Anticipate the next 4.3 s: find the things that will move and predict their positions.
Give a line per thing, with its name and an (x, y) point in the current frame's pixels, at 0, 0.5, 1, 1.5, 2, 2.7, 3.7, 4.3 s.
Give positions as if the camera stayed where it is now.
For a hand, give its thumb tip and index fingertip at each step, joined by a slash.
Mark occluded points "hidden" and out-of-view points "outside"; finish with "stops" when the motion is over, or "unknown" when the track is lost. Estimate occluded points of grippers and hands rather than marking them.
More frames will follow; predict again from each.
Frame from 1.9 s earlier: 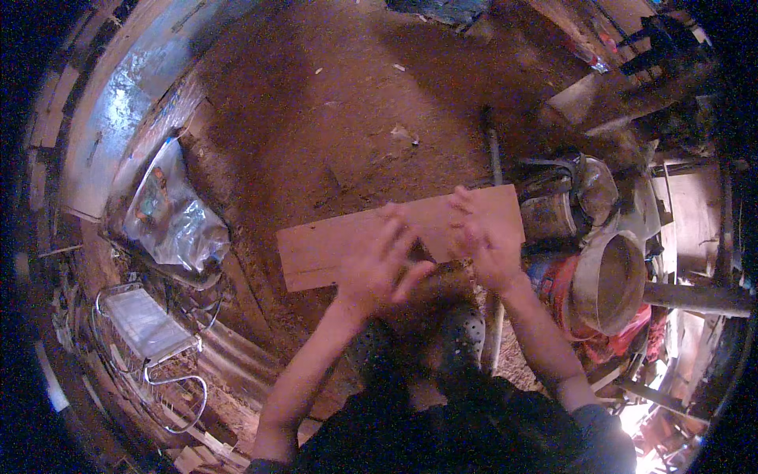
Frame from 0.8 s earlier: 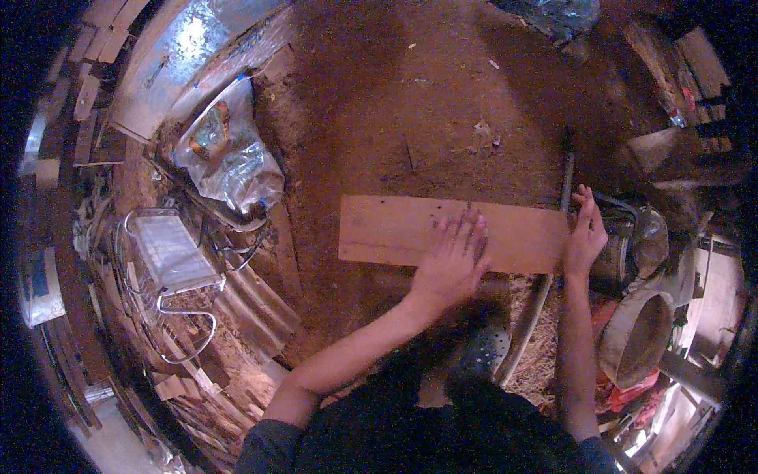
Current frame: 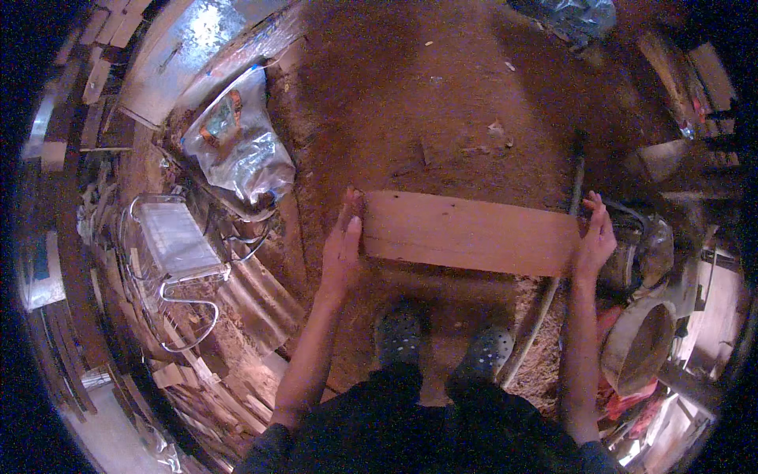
piece of sandpaper: (356, 213) (361, 210) (359, 223) (367, 195) (360, 228) (358, 210) (356, 233) (417, 221)
left hand: (355, 224)/(354, 205) (355, 207)/(373, 206) (356, 210)/(379, 209) (357, 196)/(377, 195) (354, 220)/(370, 213) (349, 206)/(372, 200) (352, 221)/(373, 217) (435, 247)/(429, 220)

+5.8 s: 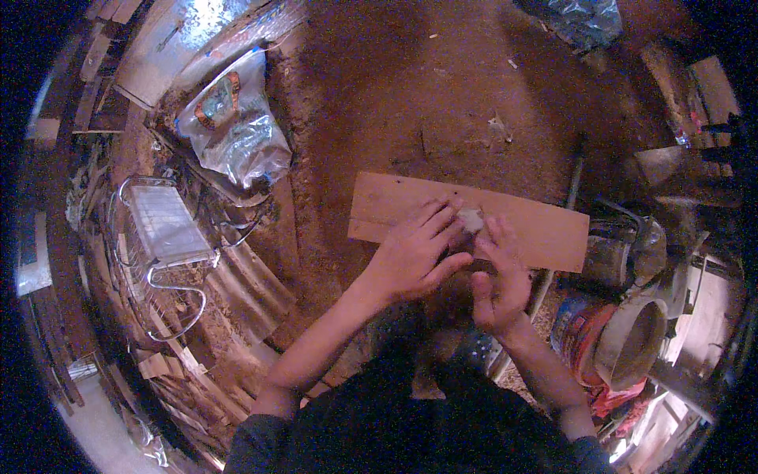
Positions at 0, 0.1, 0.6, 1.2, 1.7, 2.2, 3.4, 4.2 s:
piece of sandpaper: (464, 225) (462, 224) (448, 231) (442, 227) (444, 218) (482, 222) (569, 261) (575, 241)
left hand: (465, 264)/(459, 222) (463, 267)/(457, 219) (384, 189)/(392, 156) (368, 170)/(373, 153) (365, 165)/(372, 159) (366, 158)/(375, 160) (370, 159)/(362, 177) (371, 154)/(360, 180)
right hand: (471, 275)/(476, 242) (487, 270)/(492, 237) (437, 276)/(452, 235) (410, 250)/(437, 212) (414, 254)/(433, 215) (455, 247)/(475, 211) (546, 270)/(564, 244) (554, 252)/(571, 228)

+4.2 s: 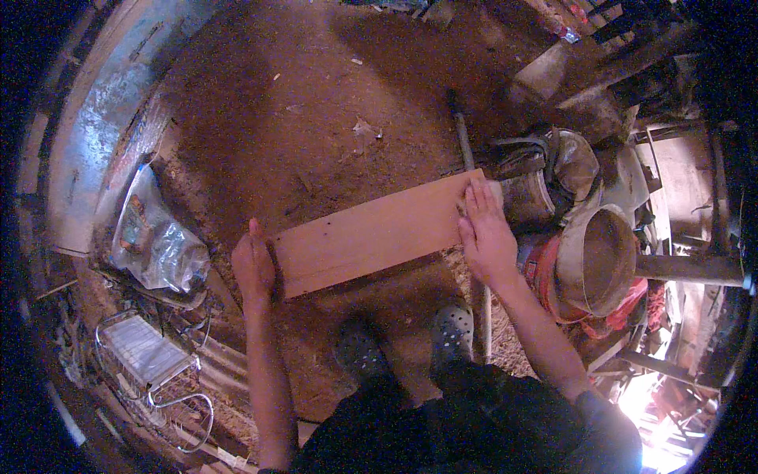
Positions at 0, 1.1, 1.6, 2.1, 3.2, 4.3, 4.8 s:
piece of sandpaper: (481, 199) (412, 234) (378, 202) (330, 270) (276, 273) (488, 175) (488, 208)
left hand: (254, 222)/(262, 245) (255, 225)/(262, 247) (255, 224)/(263, 244) (229, 241)/(265, 238) (211, 248)/(255, 226) (249, 231)/(258, 225) (248, 236)/(255, 228)
right hand: (464, 220)/(471, 188) (401, 266)/(398, 229) (369, 238)/(366, 201) (330, 304)/(313, 271) (283, 303)/(266, 272) (485, 180)/(485, 176) (492, 189)/(478, 196)

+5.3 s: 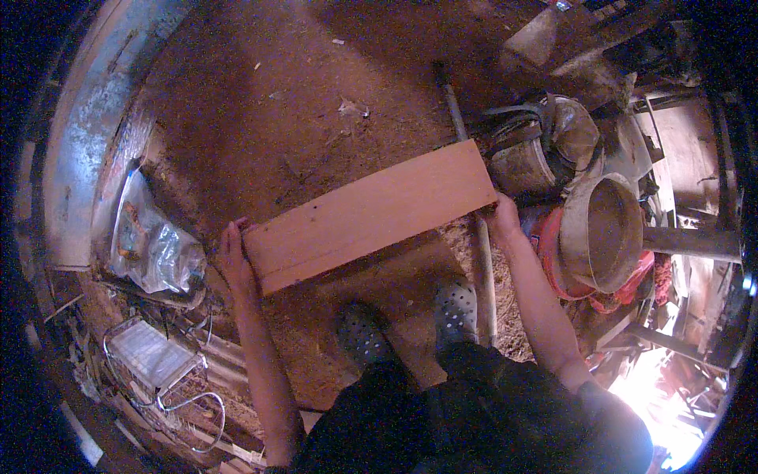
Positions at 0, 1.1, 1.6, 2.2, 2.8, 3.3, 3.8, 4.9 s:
rectangular wooden box frame: (370, 214) (360, 190) (365, 197) (374, 211) (379, 239) (390, 269) (374, 236) (369, 222)
piece of sandpaper: (487, 210) (352, 241) (442, 211) (508, 159) (512, 189) (512, 219) (503, 189) (302, 203)
left hand: (232, 226)/(245, 221) (233, 192)/(243, 196) (233, 206)/(246, 207) (245, 235)/(254, 232) (260, 273)/(263, 262) (284, 312)/(277, 298) (259, 292)/(262, 272) (273, 255)/(272, 246)
right hand: (489, 179)/(472, 186) (361, 258)/(355, 247) (441, 242)/(444, 238) (518, 155)/(507, 152) (515, 184)/(500, 181) (510, 211)/(504, 219) (502, 186)/(493, 195) (325, 230)/(297, 213)

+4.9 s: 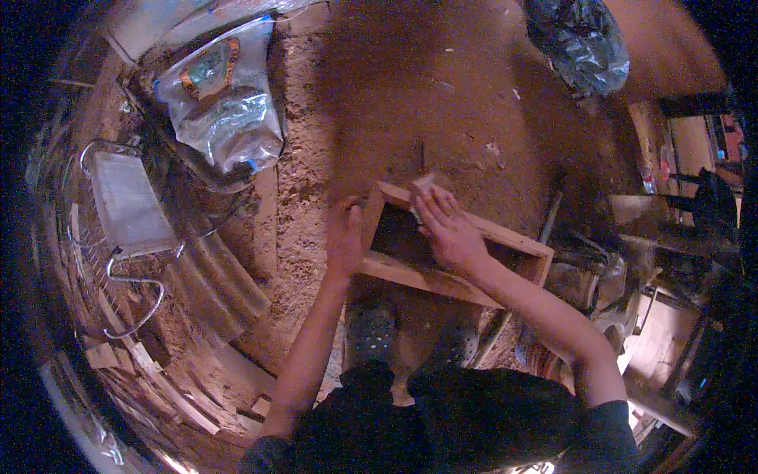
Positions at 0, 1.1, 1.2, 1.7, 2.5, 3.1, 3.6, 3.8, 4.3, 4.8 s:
rectangular wooden box frame: (452, 246) (441, 258) (440, 259) (436, 254) (441, 255) (454, 255) (449, 253) (447, 253) (453, 255) (459, 255)
piece of sandpaper: (429, 194) (544, 274) (543, 278) (508, 295) (457, 276) (448, 274) (386, 269) (344, 250) (381, 198) (468, 220)
left hand: (358, 211)/(352, 201) (346, 211)/(341, 208) (347, 212)/(341, 209) (339, 206)/(332, 201) (344, 208)/(336, 206) (441, 306)/(452, 278) (373, 302)/(386, 271) (348, 275)/(345, 247) (386, 219)/(380, 194) (463, 245)/(471, 217)
right hand: (427, 230)/(420, 199) (526, 289)/(537, 270) (524, 294)/(535, 274) (489, 315)/(494, 297) (439, 289)/(439, 280) (444, 326)/(443, 306) (553, 275)/(556, 263) (551, 275)/(552, 263) (547, 274)/(548, 261) (526, 273)/(531, 258)

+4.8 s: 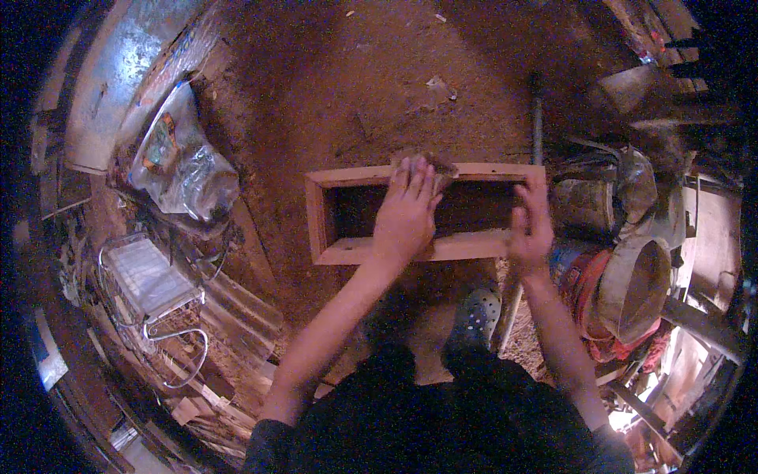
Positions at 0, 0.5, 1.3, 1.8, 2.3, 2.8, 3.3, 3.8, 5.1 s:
piece of sandpaper: (426, 172) (423, 172) (540, 166) (534, 234) (423, 256) (561, 191) (552, 193) (585, 219) (466, 208)
left hand: (432, 200)/(427, 168) (379, 183)/(383, 171) (322, 171)/(317, 172) (321, 170)/(317, 170) (320, 169)/(311, 164) (317, 172)/(303, 179) (307, 191)/(309, 194) (293, 254)/(285, 228) (309, 245)/(299, 231)
right hand: (515, 208)/(517, 187) (418, 213)/(423, 175) (538, 197)/(539, 161) (526, 253)/(536, 231) (438, 278)/(422, 256) (559, 192)/(555, 193) (551, 185)/(540, 199) (588, 217)/(576, 212) (446, 242)/(442, 219)

